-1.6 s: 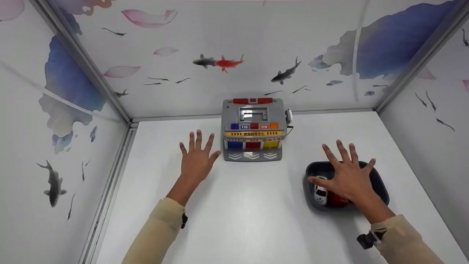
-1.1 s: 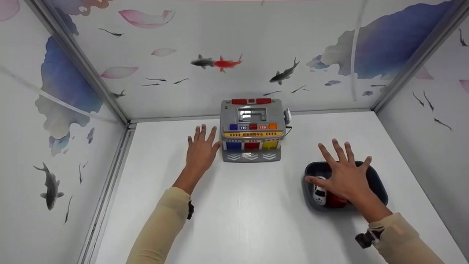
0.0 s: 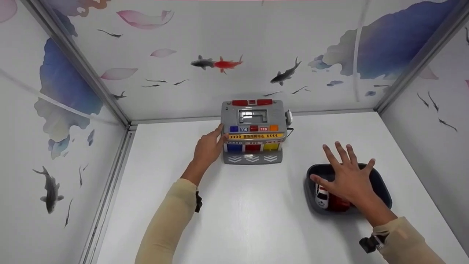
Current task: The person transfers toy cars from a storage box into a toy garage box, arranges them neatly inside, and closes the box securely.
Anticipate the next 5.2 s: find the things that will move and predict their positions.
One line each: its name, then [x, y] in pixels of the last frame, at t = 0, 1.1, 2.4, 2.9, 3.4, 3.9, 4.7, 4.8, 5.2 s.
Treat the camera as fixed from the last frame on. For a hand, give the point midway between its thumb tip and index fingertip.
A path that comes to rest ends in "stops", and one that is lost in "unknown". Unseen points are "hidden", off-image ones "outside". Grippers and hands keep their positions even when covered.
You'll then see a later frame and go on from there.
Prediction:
right hand: [320, 161] [323, 156] [320, 153] [314, 151] [306, 147] [298, 143] [279, 143] stops

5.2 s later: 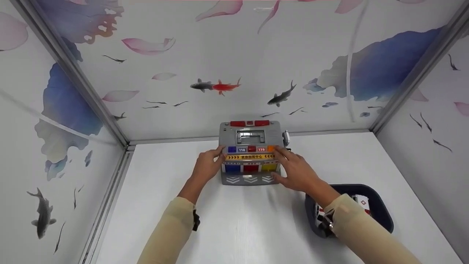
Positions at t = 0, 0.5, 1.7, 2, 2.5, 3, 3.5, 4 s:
right hand: [275, 162] [276, 161] [279, 161] [277, 162] [279, 163] [291, 168] [315, 181] [335, 190]

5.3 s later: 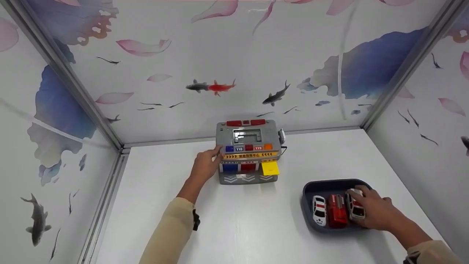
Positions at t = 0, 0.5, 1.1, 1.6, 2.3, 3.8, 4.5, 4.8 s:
white toy ambulance: [355, 206] [358, 209] [361, 209] [358, 206] [361, 206] [324, 184] [310, 190] [303, 194]
right hand: [352, 205] [354, 204] [352, 205] [349, 207] [350, 205] [312, 182] [295, 185] [289, 189]

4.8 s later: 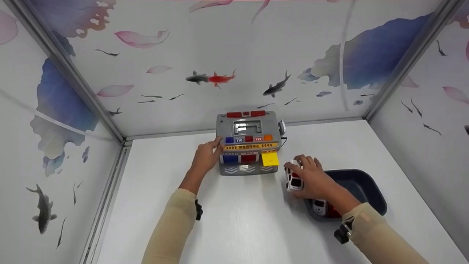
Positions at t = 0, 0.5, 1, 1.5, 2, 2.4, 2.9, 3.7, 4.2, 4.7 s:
white toy ambulance: [294, 177] [286, 184] [276, 187] [271, 182] [269, 178] [269, 178] [268, 177] [267, 171] [267, 171] [266, 168]
right hand: [289, 180] [283, 186] [273, 190] [270, 185] [267, 181] [268, 178] [268, 180] [271, 174] stops

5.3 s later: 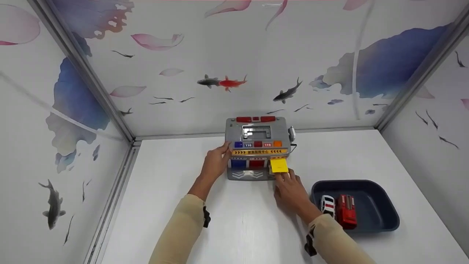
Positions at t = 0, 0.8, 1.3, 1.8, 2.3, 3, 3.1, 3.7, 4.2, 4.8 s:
right hand: [278, 181] [277, 182] [276, 178] [279, 183] [285, 179] [291, 163] [290, 162] [283, 162] [280, 159] [281, 155]

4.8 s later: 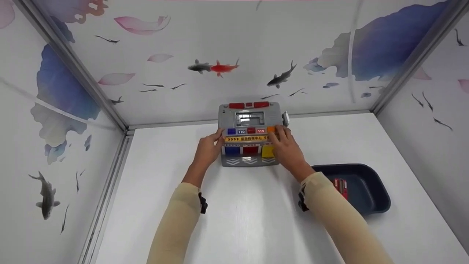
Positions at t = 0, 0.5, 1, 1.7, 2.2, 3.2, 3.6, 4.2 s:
right hand: [275, 141] [275, 140] [275, 140] [276, 139] [276, 139] [256, 139] [251, 144] [253, 145]

